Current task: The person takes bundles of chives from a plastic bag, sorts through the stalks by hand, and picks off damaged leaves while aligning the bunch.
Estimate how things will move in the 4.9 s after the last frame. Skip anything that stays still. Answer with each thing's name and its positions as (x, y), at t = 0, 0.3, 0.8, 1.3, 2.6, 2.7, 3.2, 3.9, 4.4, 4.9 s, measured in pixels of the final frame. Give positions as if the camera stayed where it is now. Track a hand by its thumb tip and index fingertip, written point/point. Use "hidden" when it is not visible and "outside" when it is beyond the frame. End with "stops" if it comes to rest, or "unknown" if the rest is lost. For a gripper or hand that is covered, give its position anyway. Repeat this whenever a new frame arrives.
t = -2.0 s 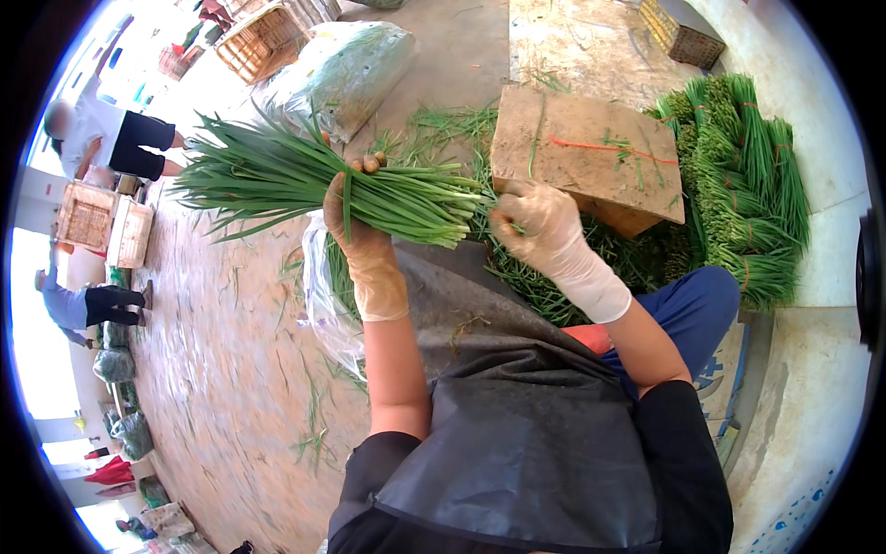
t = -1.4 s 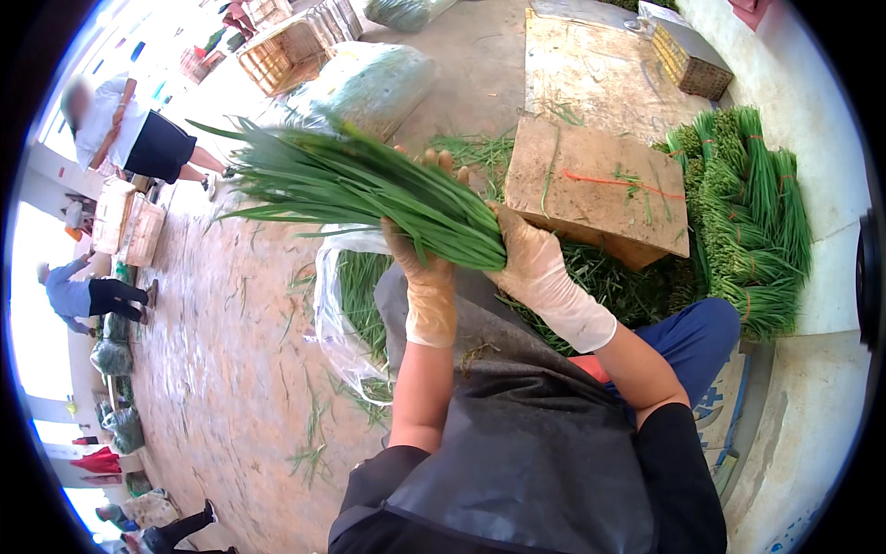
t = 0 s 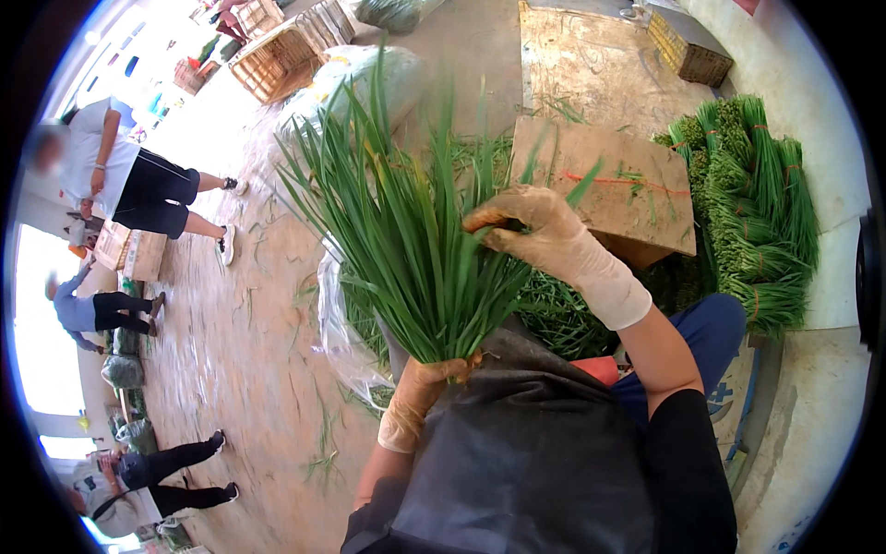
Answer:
bunch of green chives: (415, 249) (412, 267) (416, 263) (414, 264) (408, 271) (416, 265) (410, 252) (404, 268) (418, 247) (469, 245)
left hand: (467, 365)/(471, 337) (453, 370)/(459, 343) (457, 376)/(462, 344) (437, 368)/(438, 341) (425, 359)/(424, 344) (433, 355)/(431, 339) (445, 358)/(439, 340) (447, 380)/(441, 352) (474, 330)/(469, 315) (463, 324)/(472, 296)
right hand: (488, 244)/(476, 216) (550, 265)/(540, 252) (532, 257)/(529, 216) (560, 317)/(547, 307) (509, 284)/(519, 255) (494, 294)/(500, 278) (492, 320)/(489, 313) (471, 276)/(467, 264) (491, 354)/(492, 321) (503, 287)/(495, 260)

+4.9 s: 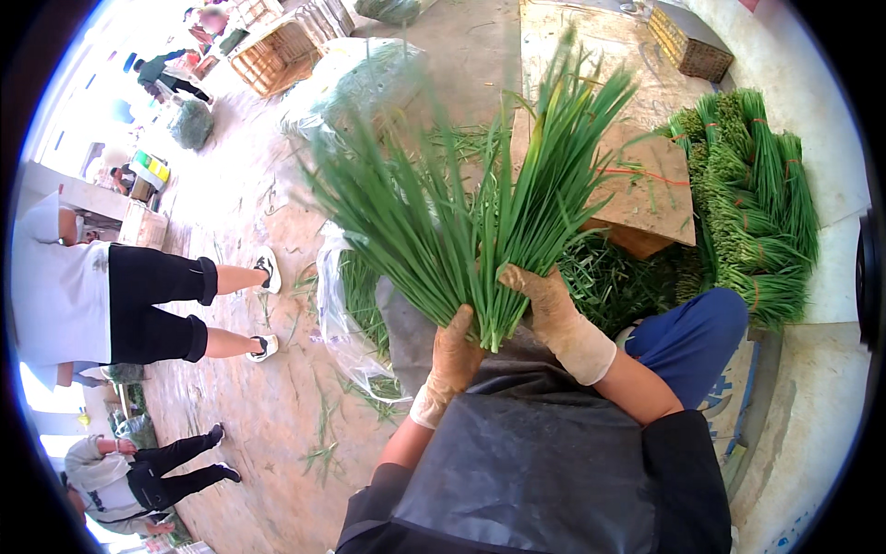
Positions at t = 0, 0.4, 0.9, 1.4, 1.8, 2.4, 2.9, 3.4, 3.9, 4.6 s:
bunch of green chives: (471, 229) (468, 226) (453, 222) (397, 239) (440, 264) (449, 255) (444, 227) (455, 243) (470, 253) (445, 236)
left hand: (464, 308)/(473, 281) (484, 320)/(489, 293) (508, 323)/(507, 301) (500, 332)/(485, 289) (430, 289)/(456, 257) (434, 283)/(486, 241) (480, 288)/(497, 259) (475, 280)/(493, 256) (474, 278)/(492, 257) (482, 277)/(477, 244)
right hand: (504, 270)/(497, 244) (505, 279)/(496, 247) (483, 304)/(487, 248) (472, 321)/(481, 243) (489, 300)/(479, 266) (467, 308)/(493, 237) (475, 246)/(487, 213) (474, 227)/(485, 213) (495, 220)/(491, 209) (471, 247)/(495, 207)

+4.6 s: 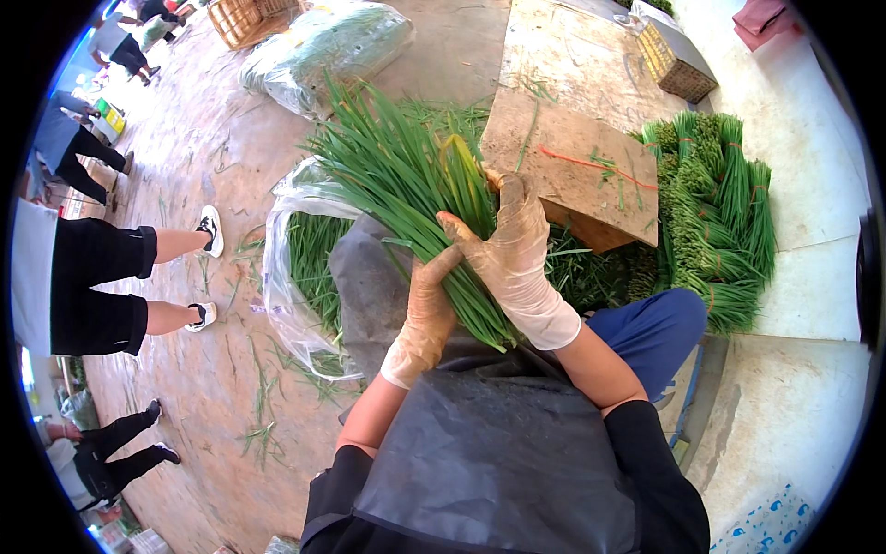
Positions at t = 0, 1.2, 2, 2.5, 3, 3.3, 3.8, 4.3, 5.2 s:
bunch of green chives: (422, 201) (365, 199) (317, 216) (320, 186) (367, 191) (360, 195) (404, 209) (395, 222) (371, 250)
left hand: (458, 249)/(450, 216) (340, 177)/(345, 152) (287, 202)/(291, 159) (340, 203)/(346, 159) (453, 284)/(426, 228) (469, 269)/(455, 226) (449, 318)/(450, 298) (418, 325)/(426, 314) (407, 358)/(404, 339)
right hand: (452, 216)/(486, 176) (628, 168)/(591, 167) (500, 225)/(488, 213) (410, 289)/(432, 178) (454, 236)/(484, 163) (448, 290)/(471, 211) (504, 231)/(518, 195) (533, 224)/(520, 218) (546, 230)/(540, 221)

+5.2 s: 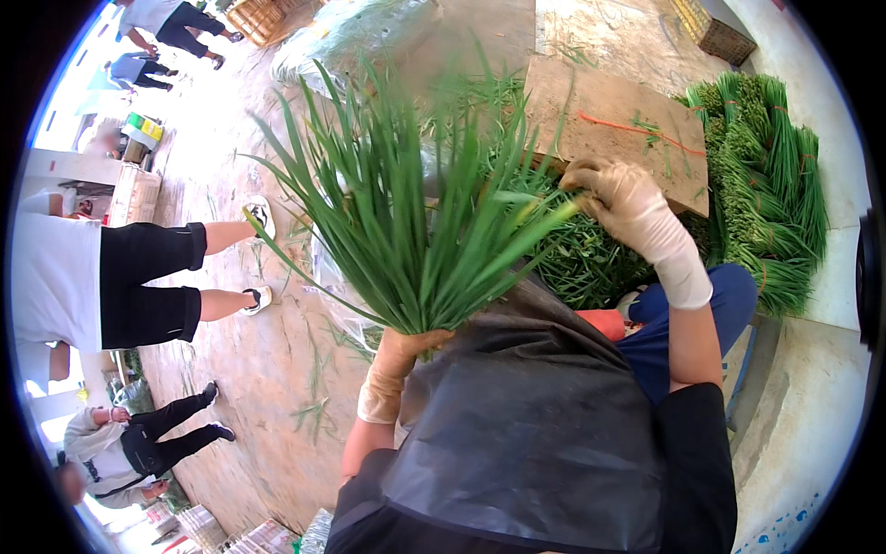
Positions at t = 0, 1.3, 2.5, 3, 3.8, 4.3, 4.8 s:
bunch of green chives: (408, 229) (501, 230) (467, 218) (467, 204) (456, 228) (448, 252) (447, 257)
left hand: (447, 334)/(445, 315) (397, 282)/(408, 234) (379, 270)/(404, 216) (375, 260)/(390, 210) (354, 271)/(351, 241) (352, 283)/(353, 258) (347, 287)/(339, 265)
right hand: (578, 199)/(572, 190) (652, 214)/(653, 192) (621, 230)/(618, 222) (534, 235)/(544, 209) (607, 212)/(614, 177) (579, 231)/(572, 218) (566, 199)/(559, 170)

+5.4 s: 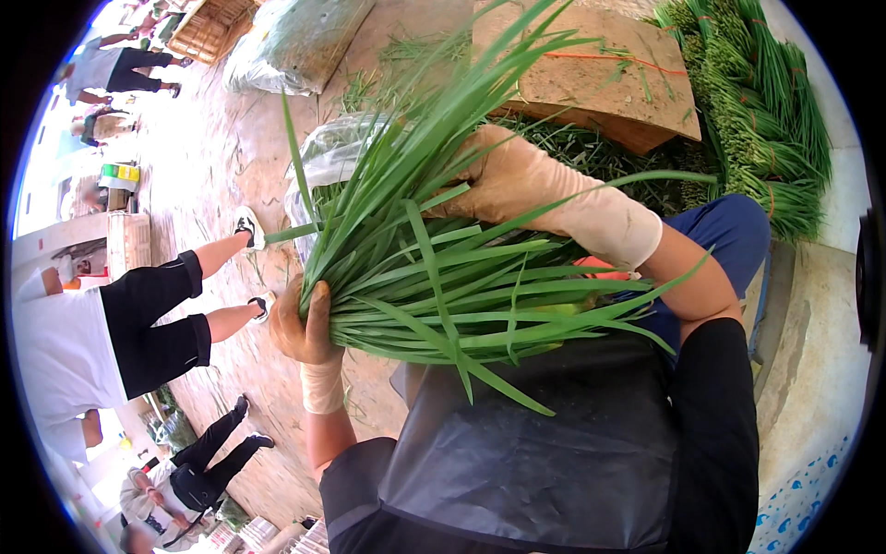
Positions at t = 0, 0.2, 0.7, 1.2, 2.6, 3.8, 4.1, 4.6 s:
bunch of green chives: (422, 249) (430, 246) (406, 234) (415, 238) (391, 249) (370, 217) (387, 223) (381, 206)
left hand: (324, 290)/(315, 277) (332, 284)/(333, 272) (314, 287)/(304, 260) (324, 283)/(315, 253) (297, 300)/(273, 291) (376, 334)/(375, 308) (395, 330)/(395, 314) (419, 311)/(420, 294)
right hand: (424, 216)/(399, 189) (443, 213)/(419, 183) (581, 152)/(571, 117) (552, 164)/(533, 162) (493, 218)/(472, 180) (577, 105)/(561, 100) (485, 100)/(476, 72) (410, 247)/(397, 240)

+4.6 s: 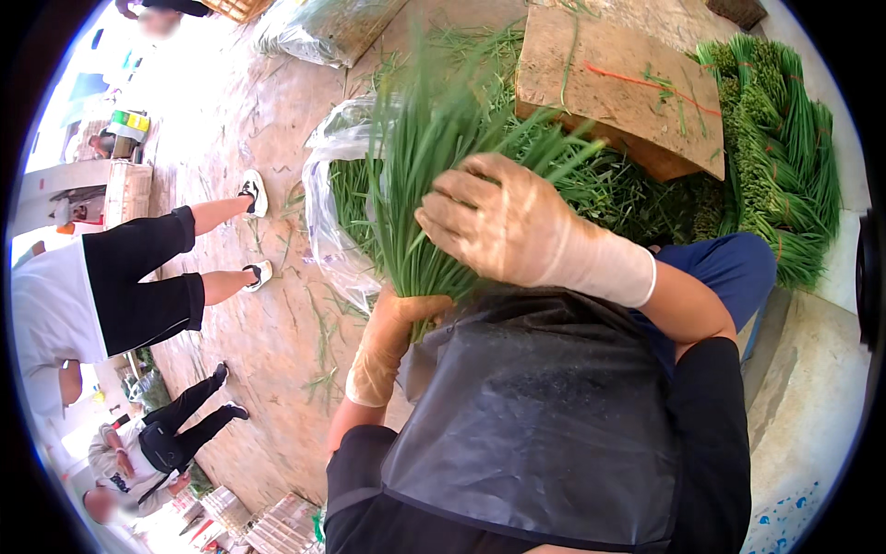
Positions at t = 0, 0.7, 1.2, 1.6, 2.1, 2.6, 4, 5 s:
bunch of green chives: (422, 187) (425, 151) (398, 152) (393, 167) (395, 183) (406, 183) (402, 189) (401, 171)
left hand: (445, 300)/(447, 283) (418, 201)/(460, 189) (437, 256)/(437, 223) (426, 288)/(426, 262) (424, 296)/(428, 273) (409, 294)/(417, 268) (390, 307)/(404, 276) (417, 257)/(434, 233)
right hand: (459, 234)/(446, 225) (540, 294)/(529, 277) (588, 160)/(577, 111) (582, 197)/(582, 182) (486, 259)/(469, 215) (592, 192)/(587, 168) (609, 175)/(607, 127) (467, 253)/(471, 225)

